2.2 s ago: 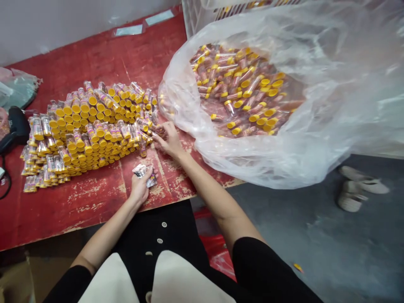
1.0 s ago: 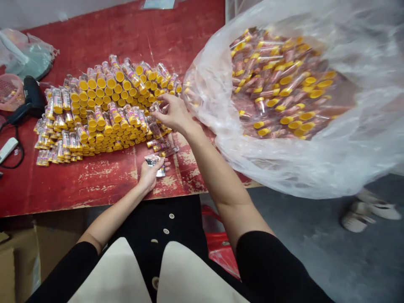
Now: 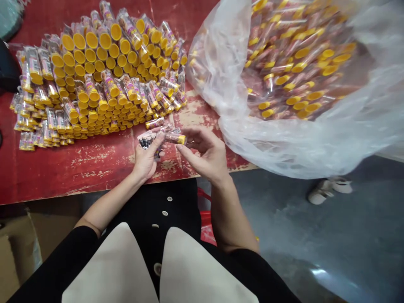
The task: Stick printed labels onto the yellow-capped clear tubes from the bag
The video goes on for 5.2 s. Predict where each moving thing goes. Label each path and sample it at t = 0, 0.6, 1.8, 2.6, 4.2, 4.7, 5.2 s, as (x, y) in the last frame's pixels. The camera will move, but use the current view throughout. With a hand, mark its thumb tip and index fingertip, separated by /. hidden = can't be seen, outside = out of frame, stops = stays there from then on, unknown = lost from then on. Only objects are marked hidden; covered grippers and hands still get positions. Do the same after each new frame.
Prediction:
stack of printed labels: (148, 141) (149, 142) (137, 137) (138, 137) (129, 140) (136, 137) (156, 142)
yellow-capped clear tube: (173, 138) (178, 139) (179, 127) (183, 95) hidden hidden hidden
left hand: (167, 134)/(160, 130) (167, 134)/(162, 128) (147, 134)/(145, 127) (148, 134)/(144, 127) (139, 133)/(134, 129) (145, 128)/(143, 129) (170, 135)/(166, 137)
right hand: (177, 148)/(179, 135) (184, 146)/(187, 134) (187, 123)/(179, 121) (185, 101)/(180, 99) (164, 76)/(148, 76) (286, 71)/(279, 78) (182, 145)/(185, 143)

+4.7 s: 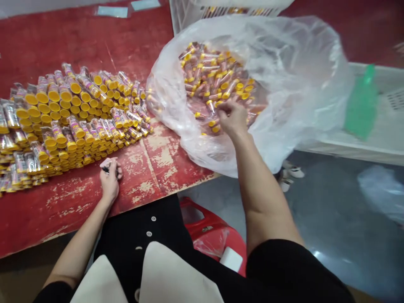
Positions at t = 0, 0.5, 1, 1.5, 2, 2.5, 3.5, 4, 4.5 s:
stack of printed labels: (110, 170) (128, 173) (124, 183) (132, 191) (130, 192) (132, 194) (135, 192) (127, 181) (127, 179)
yellow-capped clear tube: hidden (150, 178) (166, 176) (163, 192) (159, 201) (154, 199) (148, 190) (141, 125) hidden
left hand: (116, 161)/(116, 161) (140, 165)/(137, 167) (130, 170)/(129, 176) (139, 176)/(136, 182) (139, 177)/(135, 184) (142, 184)/(139, 186) (153, 191)/(144, 179) (128, 168)/(129, 162) (135, 169)/(133, 170)
right hand: (214, 106)/(212, 110) (149, 174)/(152, 171) (163, 178)/(159, 168) (163, 199)/(175, 189) (161, 210)/(171, 200) (164, 211)/(165, 200) (157, 197)/(156, 194) (149, 132)/(147, 128) (201, 123)/(213, 121)

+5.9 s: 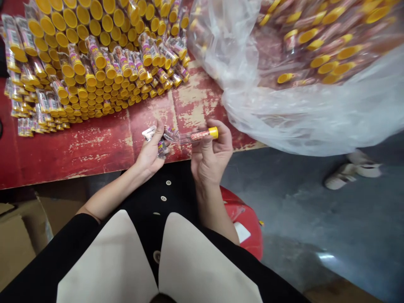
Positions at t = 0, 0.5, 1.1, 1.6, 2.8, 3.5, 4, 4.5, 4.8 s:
stack of printed labels: (156, 138) (159, 141) (164, 139) (164, 142) (162, 144) (163, 136) (149, 127) (157, 123) (155, 127)
yellow-capped clear tube: (199, 136) (201, 151) (211, 149) (217, 150) (200, 148) (184, 133) (181, 46) hidden hidden
yellow-capped clear tube: hidden hidden hidden hidden hidden hidden hidden (288, 43) (185, 126)
left hand: (168, 116)/(163, 134) (178, 129)/(170, 135) (181, 122)/(170, 135) (179, 131)/(172, 139) (177, 131)/(173, 141) (187, 129)/(177, 124) (162, 118)/(159, 113) (164, 108)/(166, 113) (165, 113)/(165, 118)
right hand: (205, 138)/(210, 125) (183, 144)/(182, 141) (217, 144)/(219, 129) (224, 151)/(232, 141) (214, 162)/(211, 146) (192, 144)/(195, 137) (238, 53)/(238, 51) (245, 56)/(247, 59) (166, 125)/(169, 127)

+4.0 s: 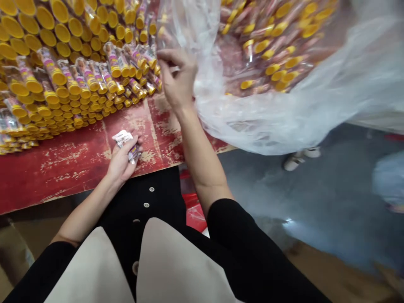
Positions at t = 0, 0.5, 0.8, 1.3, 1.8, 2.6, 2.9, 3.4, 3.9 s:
stack of printed labels: (128, 144) (135, 138) (133, 143) (130, 150) (138, 156) (141, 156) (139, 154) (142, 154) (145, 154)
yellow-capped clear tube: hidden (245, 67) (162, 143) (183, 153) (176, 162) (185, 163) (176, 165) (175, 163) (166, 155)
left hand: (139, 134)/(136, 129) (140, 124)/(143, 129) (142, 130)/(143, 134) (138, 132)/(135, 146) (148, 141)/(147, 152) (160, 151)/(155, 153) (158, 147)/(153, 149) (163, 150)/(158, 149) (168, 157)/(162, 153)
right hand: (204, 70)/(205, 67) (209, 77)/(212, 77) (143, 144)/(147, 143) (188, 154)/(176, 135) (177, 171)/(189, 152) (189, 170)/(200, 154) (180, 179)/(189, 166) (177, 178)/(186, 169) (173, 172)/(174, 157)

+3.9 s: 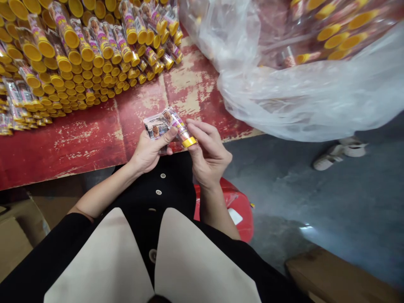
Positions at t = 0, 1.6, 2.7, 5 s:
stack of printed labels: (157, 128) (148, 114) (134, 120) (129, 118)
yellow-capped clear tube: hidden hidden (187, 122) outside
left hand: (183, 128)/(175, 128) (170, 101)/(157, 108) (144, 95)/(139, 106) (144, 104)/(140, 103)
right hand: (187, 146)/(190, 127) outside (179, 122)/(178, 107) outside

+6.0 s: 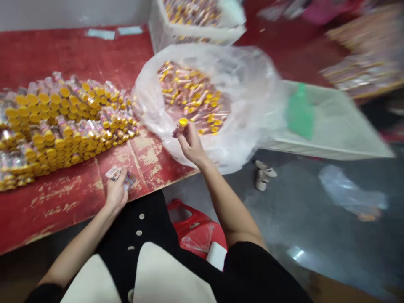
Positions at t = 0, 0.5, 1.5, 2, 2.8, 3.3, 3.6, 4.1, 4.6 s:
stack of printed labels: (119, 177) (116, 176) (123, 178) (121, 178) (123, 182) (126, 183) (121, 175) (107, 169) (121, 168)
yellow-capped clear tube: hidden (154, 175) (155, 180) (153, 179) (148, 183) (141, 181) (135, 171) (121, 117) hidden
left hand: (131, 165)/(125, 169) (127, 168)/(125, 172) (136, 172)/(132, 173) (131, 166)/(127, 174) (135, 172)/(133, 172) (141, 178)/(136, 174) (133, 168)/(130, 163) (115, 162)/(114, 159) (131, 159)/(127, 163)

